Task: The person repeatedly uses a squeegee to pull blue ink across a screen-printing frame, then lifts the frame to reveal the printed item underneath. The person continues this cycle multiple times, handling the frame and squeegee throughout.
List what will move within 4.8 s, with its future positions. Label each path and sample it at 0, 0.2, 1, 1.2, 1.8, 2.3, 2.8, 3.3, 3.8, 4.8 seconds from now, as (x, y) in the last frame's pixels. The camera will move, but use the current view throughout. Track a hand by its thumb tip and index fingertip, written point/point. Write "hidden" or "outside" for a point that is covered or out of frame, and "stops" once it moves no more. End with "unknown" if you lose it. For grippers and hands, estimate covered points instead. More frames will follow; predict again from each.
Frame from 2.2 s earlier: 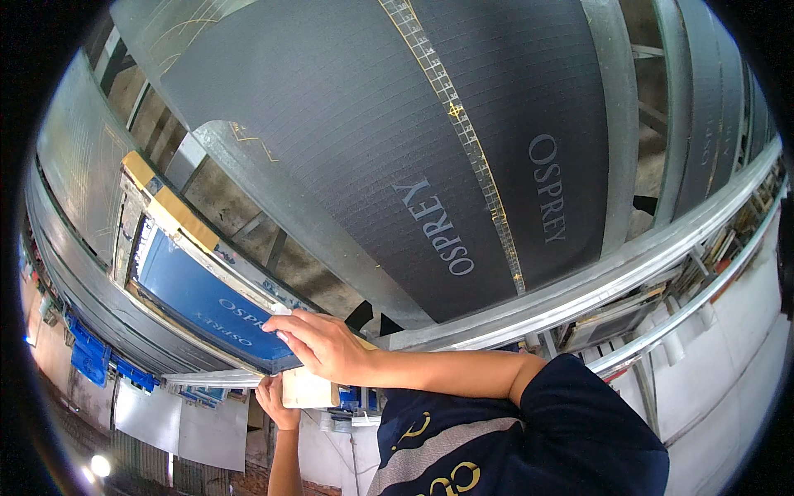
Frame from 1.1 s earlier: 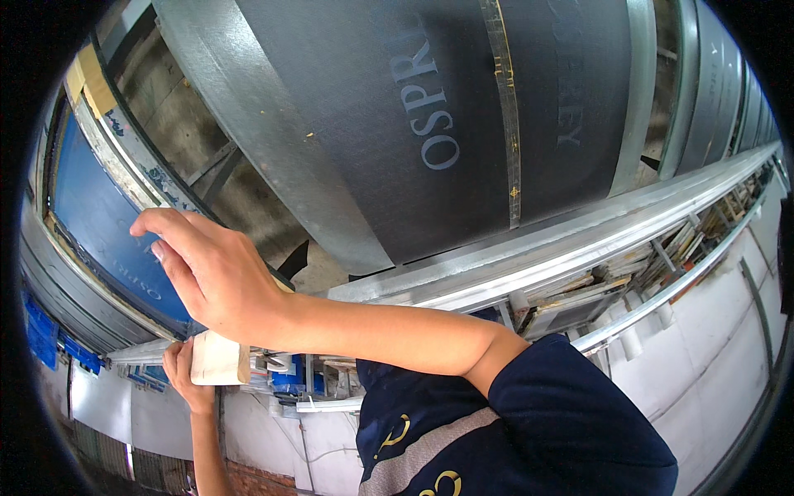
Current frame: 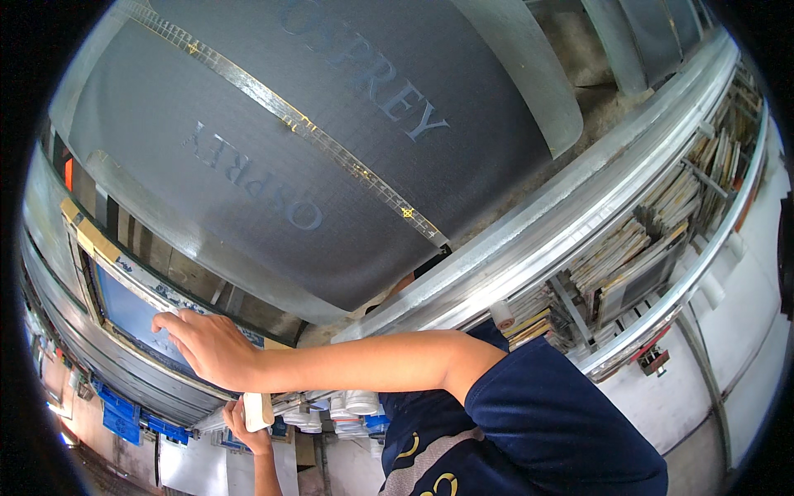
screen-printing frame with blue mesh: (143, 317) (140, 317) (86, 247) (86, 247) (165, 354) (186, 353) (196, 343) (177, 348) (189, 340) (187, 352)
wooden squeegee: (257, 409) (260, 410) (266, 407) (266, 405) (271, 377) (249, 354) (150, 309) (211, 347) (259, 362) (183, 323)
left hand: (254, 412)/(240, 399) (254, 412)/(242, 400) (261, 409)/(244, 399) (261, 408)/(245, 398) (264, 402)/(247, 386) (247, 375)/(235, 358) (157, 333)/(148, 307) (218, 361)/(207, 356) (262, 379)/(246, 371) (183, 339)/(173, 330)
right hand: (175, 339)/(163, 328) (179, 343)/(164, 328) (186, 112)/outside (199, 95)/outside (186, 302)/(178, 281) (182, 260)/(173, 242) (184, 257)/(185, 235) (168, 264)/(164, 245) (172, 251)/(168, 234) (203, 301)/(180, 303)

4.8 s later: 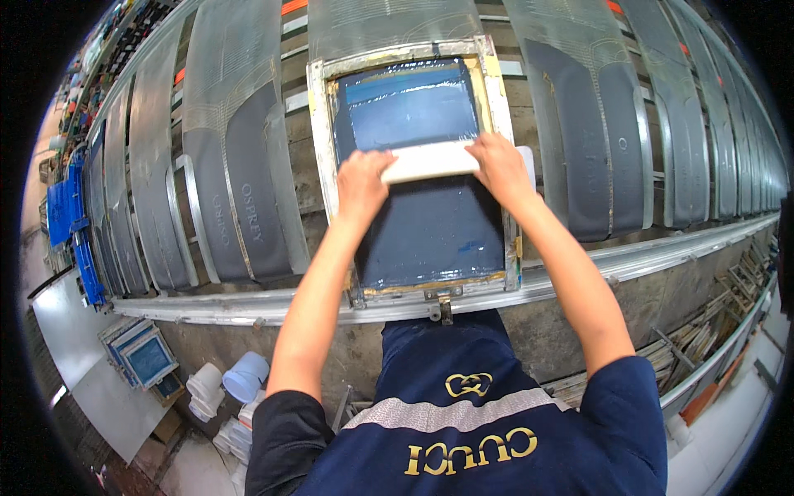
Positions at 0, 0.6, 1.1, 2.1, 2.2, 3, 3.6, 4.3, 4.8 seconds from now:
screen-printing frame with blue mesh: (416, 176) (416, 176) (416, 176) (416, 176) (416, 176) (416, 176) (416, 176) (341, 174) (252, 202)
wooden squeegee: (426, 162) (429, 245) (405, 107) (429, 238) (426, 238) (415, 95) (431, 265) (370, 266) (270, 278)
left hand: (378, 173)/(393, 157) (393, 261)/(389, 245) (369, 130)/(366, 116) (393, 260)/(386, 243) (392, 258)/(388, 241) (366, 114)/(376, 95) (383, 275)/(394, 263) (335, 288)/(338, 269) (247, 295)/(246, 282)
right hand: (478, 168)/(470, 151) (475, 249)/(473, 233) (453, 110)/(453, 91) (474, 242)/(477, 228) (473, 241)/(476, 228) (469, 103)/(458, 85) (482, 262)/(479, 235) (445, 120)/(447, 112) (312, 170)/(316, 164)

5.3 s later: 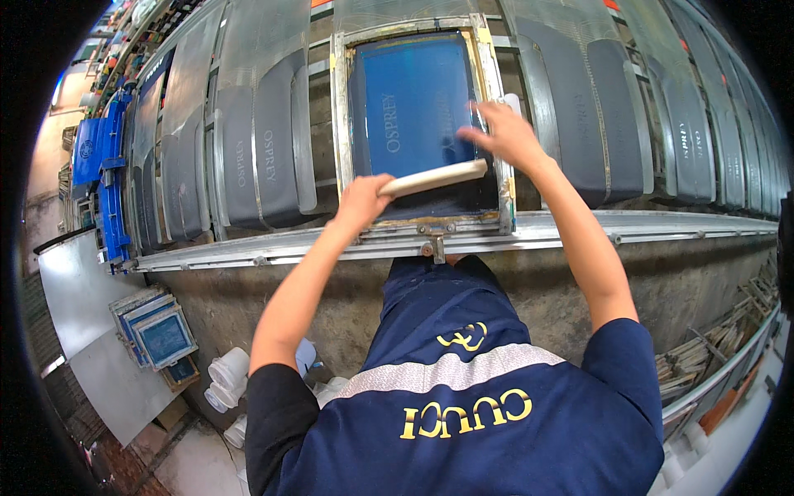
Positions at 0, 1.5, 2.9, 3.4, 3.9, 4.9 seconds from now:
wooden squeegee: (429, 180) (425, 208) (425, 191) (425, 184) (414, 53) (429, 190)
left hand: (393, 197)/(396, 182) (380, 217)/(394, 204) (377, 203)/(391, 188) (388, 197)/(388, 185) (376, 66)/(377, 55) (395, 201)/(393, 185)
right hand: (471, 130)/(483, 111) (480, 216)/(469, 197) (478, 202)/(468, 181) (466, 186)/(472, 174) (458, 49)/(465, 40) (475, 199)/(469, 181)

